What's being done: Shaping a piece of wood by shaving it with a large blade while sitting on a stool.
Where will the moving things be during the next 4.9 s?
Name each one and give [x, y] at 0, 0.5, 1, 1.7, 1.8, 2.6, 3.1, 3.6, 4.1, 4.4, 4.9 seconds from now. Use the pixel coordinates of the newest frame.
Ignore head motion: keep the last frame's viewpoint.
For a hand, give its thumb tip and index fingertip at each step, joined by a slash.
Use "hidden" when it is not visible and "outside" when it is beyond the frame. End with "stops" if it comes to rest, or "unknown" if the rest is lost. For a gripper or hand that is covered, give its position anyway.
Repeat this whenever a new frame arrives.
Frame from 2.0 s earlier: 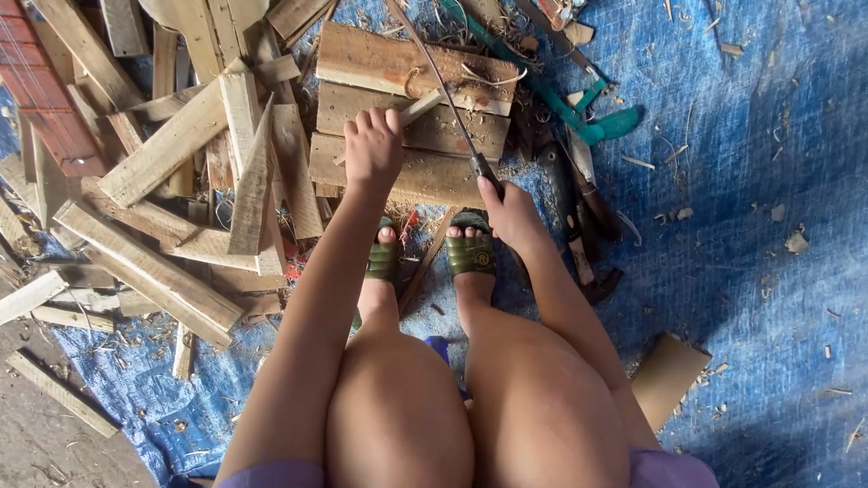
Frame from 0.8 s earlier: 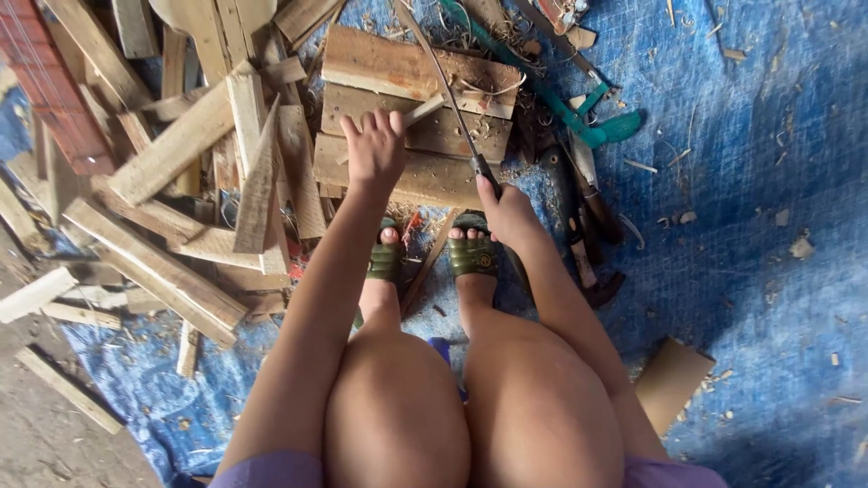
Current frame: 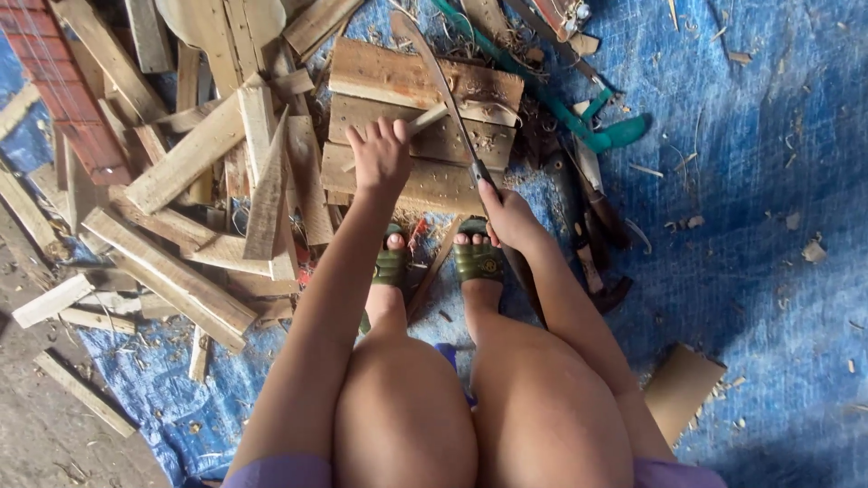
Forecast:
curved machete with dark handle: [472, 153] [506, 138] [474, 154] [472, 155] [477, 149] [491, 144] [476, 153] [472, 156] [485, 144] [476, 156] [473, 161]
right hand: [479, 183]/[482, 221] [506, 172]/[505, 182] [485, 187]/[486, 217] [482, 186]/[483, 220] [487, 184]/[486, 210] [498, 184]/[501, 201] [483, 181]/[488, 215] [483, 193]/[482, 223] [494, 183]/[499, 201] [485, 185]/[489, 216] [479, 189]/[478, 221]

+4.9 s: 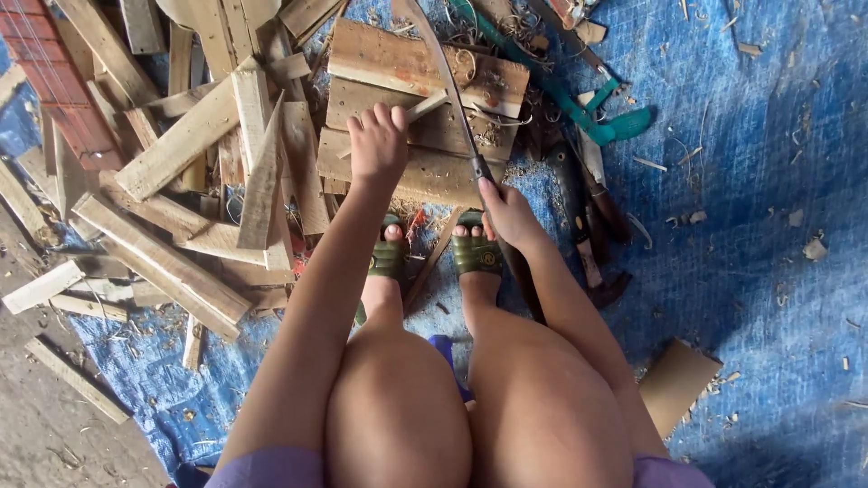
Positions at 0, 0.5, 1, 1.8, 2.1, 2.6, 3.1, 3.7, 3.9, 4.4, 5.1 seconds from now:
curved machete with dark handle: [475, 152] [477, 146] [484, 135] [484, 136] [476, 155] [488, 139] [480, 151] [477, 149] [477, 153] [483, 152] [475, 152]
right hand: [480, 180]/[478, 213] [485, 178]/[487, 209] [495, 176]/[496, 194] [492, 174]/[491, 208] [481, 184]/[483, 235] [495, 176]/[492, 215] [486, 180]/[487, 220] [487, 180]/[492, 215] [485, 179]/[487, 221] [491, 182]/[494, 215] [483, 178]/[479, 220]

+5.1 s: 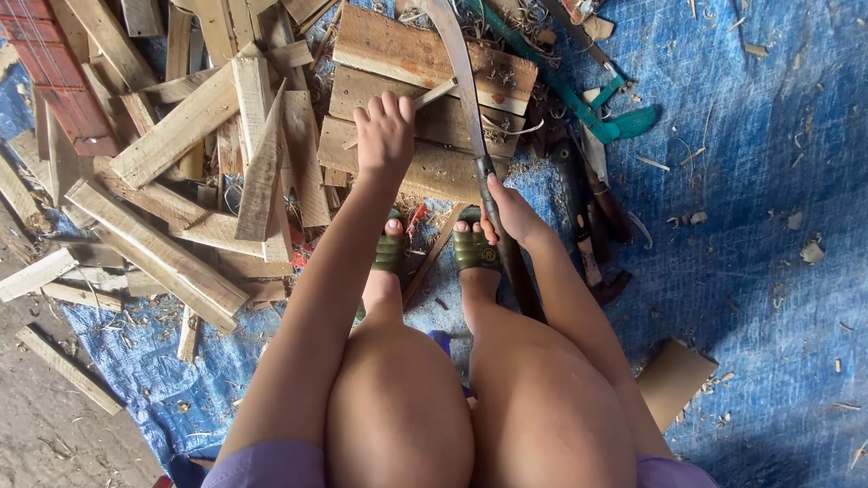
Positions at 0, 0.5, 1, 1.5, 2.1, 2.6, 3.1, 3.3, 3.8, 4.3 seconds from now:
curved machete with dark handle: [480, 148] [479, 147] [485, 132] [488, 133] [489, 135] [535, 106] [491, 145] [497, 133] [493, 149] [485, 146]
right hand: [488, 175]/[483, 217] [492, 172]/[478, 215] [491, 163]/[491, 200] [493, 161]/[493, 205] [494, 165]/[495, 200] [532, 147]/[528, 160] [495, 174]/[492, 210] [505, 168]/[500, 200] [495, 179]/[493, 227] [493, 172]/[485, 221]

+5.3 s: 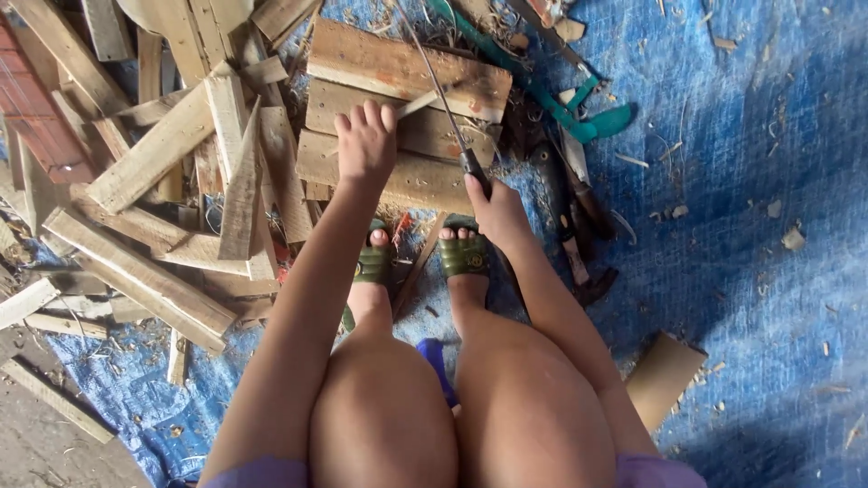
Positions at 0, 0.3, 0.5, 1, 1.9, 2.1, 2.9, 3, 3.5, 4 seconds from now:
curved machete with dark handle: [461, 142] [503, 127] [463, 153] [487, 132] [499, 132] [465, 148] [476, 129] [479, 127] [460, 135] [457, 151]
right hand: [471, 175]/[477, 202] [504, 169]/[499, 183] [471, 183]/[476, 217] [491, 172]/[486, 189] [496, 167]/[489, 184] [472, 179]/[473, 210] [479, 164]/[478, 188] [481, 165]/[480, 188] [468, 171]/[471, 202] [462, 179]/[471, 220]

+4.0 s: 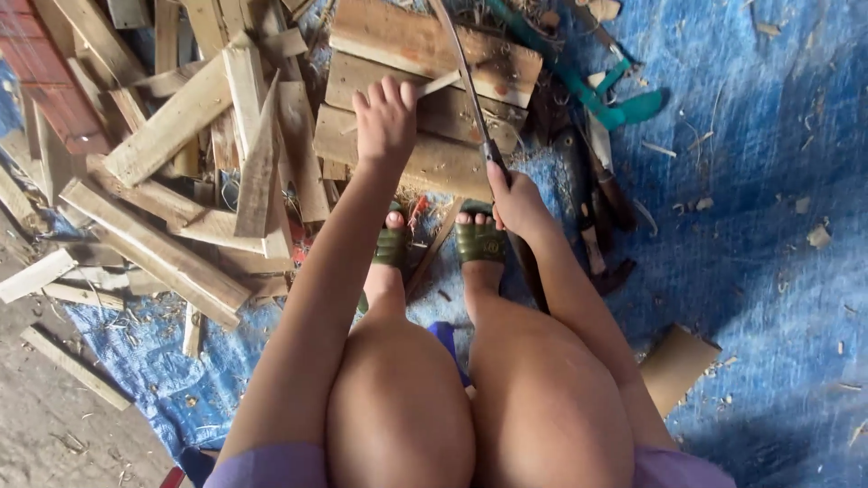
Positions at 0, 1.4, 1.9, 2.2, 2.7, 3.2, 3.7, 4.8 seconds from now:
curved machete with dark handle: [484, 134] [489, 130] [482, 128] [504, 116] [487, 129] [490, 129] [489, 129] [486, 122]
right hand: [487, 163]/[494, 207] [493, 161]/[492, 193] [490, 155]/[484, 201] [508, 154]/[503, 182] [491, 157]/[496, 199] [496, 155]/[502, 195] [497, 161]/[502, 197] [497, 157]/[508, 187]

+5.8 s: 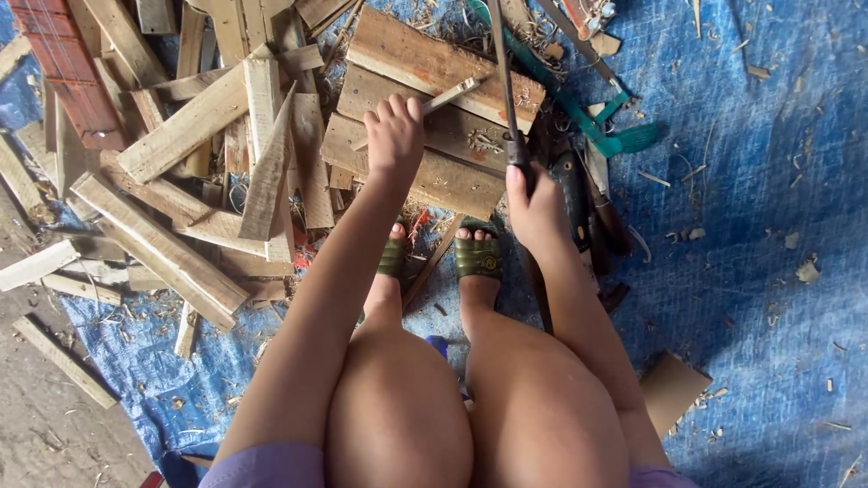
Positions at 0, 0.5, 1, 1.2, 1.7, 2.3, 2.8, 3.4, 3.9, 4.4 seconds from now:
curved machete with dark handle: [514, 130] [487, 152] [519, 162] [515, 169] [505, 157] [507, 155] [506, 155] [500, 162] [524, 162] [491, 204]
small thin wooden strip: [422, 110] [423, 112] [395, 124] [366, 124] [253, 210] [275, 202] [271, 209] stops
pointed triangular wood piece: [267, 178] [267, 178] [267, 178] [267, 178] [267, 178] [267, 178] [259, 177] [177, 176] [365, 158] [396, 113]
left hand: [411, 115]/[409, 116] [411, 115]/[410, 117] [396, 158]/[394, 153] [385, 134]/[375, 165] [287, 229]/[264, 231] [270, 240]/[256, 212] [259, 245]/[248, 232] [153, 252]/[181, 248] [362, 197]/[330, 168] [385, 130]/[378, 99]
right hand: [513, 166]/[512, 190] [491, 179]/[490, 218] [520, 188]/[501, 219] [514, 199]/[502, 229] [510, 197]/[503, 228] [512, 197]/[505, 225] [510, 198]/[504, 228] [506, 203]/[500, 233] [525, 207]/[512, 230] [493, 245]/[473, 266]

